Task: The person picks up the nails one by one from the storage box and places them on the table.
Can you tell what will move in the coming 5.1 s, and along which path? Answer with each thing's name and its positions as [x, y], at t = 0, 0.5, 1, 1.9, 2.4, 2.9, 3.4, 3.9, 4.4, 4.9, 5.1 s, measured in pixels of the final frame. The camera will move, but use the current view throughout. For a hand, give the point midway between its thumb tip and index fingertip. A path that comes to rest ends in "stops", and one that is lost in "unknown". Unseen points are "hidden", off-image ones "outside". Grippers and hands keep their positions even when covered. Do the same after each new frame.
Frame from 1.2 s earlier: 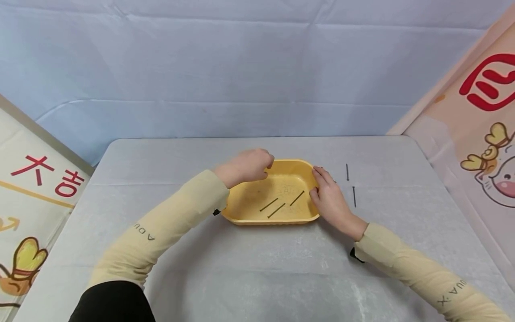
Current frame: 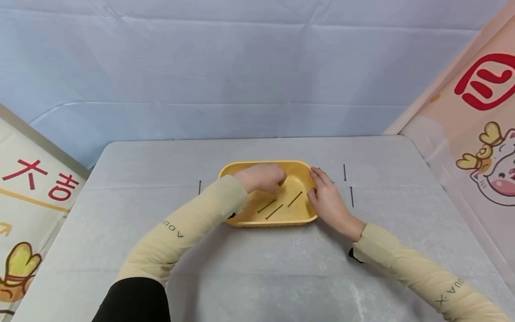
dark metal nail: [266, 206] [266, 206] [266, 206] hidden hidden hidden hidden hidden hidden hidden [260, 163]
left hand: [284, 188] [280, 195] [278, 197] [277, 194] [280, 191] [284, 188] [282, 183] [278, 176] [274, 171] [268, 167] [265, 165]

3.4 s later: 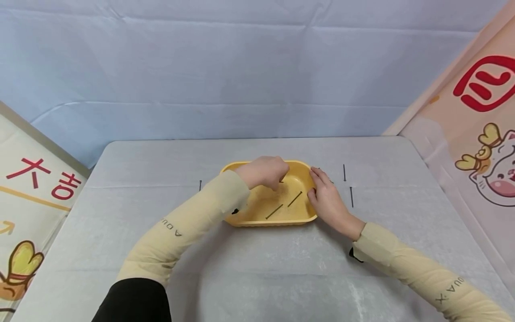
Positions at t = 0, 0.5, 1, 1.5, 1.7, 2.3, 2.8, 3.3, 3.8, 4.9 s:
dark metal nail: hidden hidden hidden hidden [261, 163] [253, 160] [243, 161] [235, 161] [229, 163] [214, 169]
left hand: [282, 183] [279, 176] [275, 171] [268, 167] [266, 165] [261, 163] [255, 160] [248, 158] [240, 159] [224, 164]

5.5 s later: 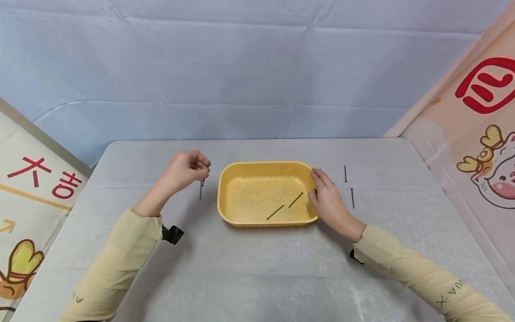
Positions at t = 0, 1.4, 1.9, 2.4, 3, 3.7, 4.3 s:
dark metal nail: [205, 176] [184, 196] [182, 203] [180, 209] stops
left hand: [214, 169] [190, 191] [188, 198] [185, 206] [184, 208] [198, 185] [210, 177]

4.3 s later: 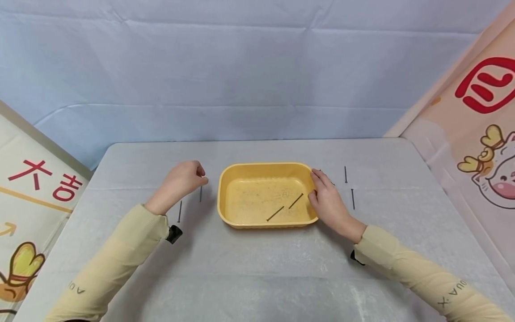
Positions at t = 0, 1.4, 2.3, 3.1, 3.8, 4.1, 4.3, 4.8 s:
left hand: [210, 179] [242, 167] [265, 170] [279, 175] [287, 185] [290, 190] [291, 194] [288, 200]

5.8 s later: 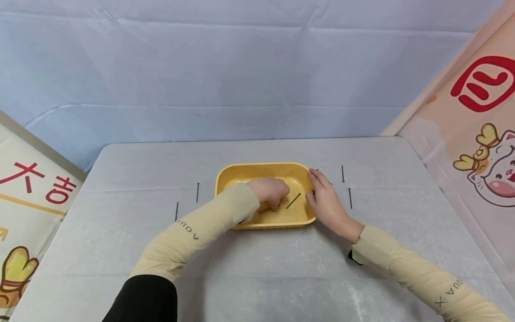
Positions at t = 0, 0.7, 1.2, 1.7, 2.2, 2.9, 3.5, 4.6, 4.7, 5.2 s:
dark metal nail: [266, 209] hidden hidden hidden hidden hidden hidden [267, 166] [265, 164] [258, 160]
left hand: [282, 202] [280, 201] [281, 200] [278, 197] [279, 191] [277, 187] [275, 180] [271, 167] [270, 165] [263, 160]

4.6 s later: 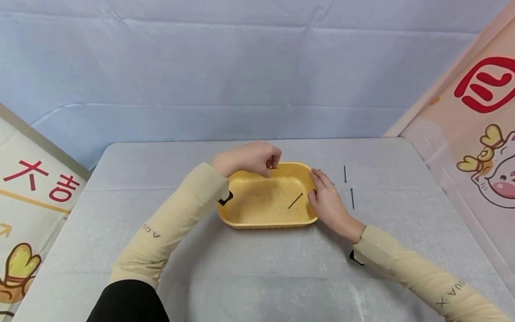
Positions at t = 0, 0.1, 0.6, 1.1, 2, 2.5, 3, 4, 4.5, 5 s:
dark metal nail: [271, 168] [269, 166] [262, 162] [251, 160] [235, 161] [222, 163] [209, 162] [191, 166] [188, 172] [185, 179]
left hand: [275, 169] [274, 167] [267, 162] [258, 160] [243, 158] [230, 160] [217, 159] [200, 160] [196, 165] [193, 171]

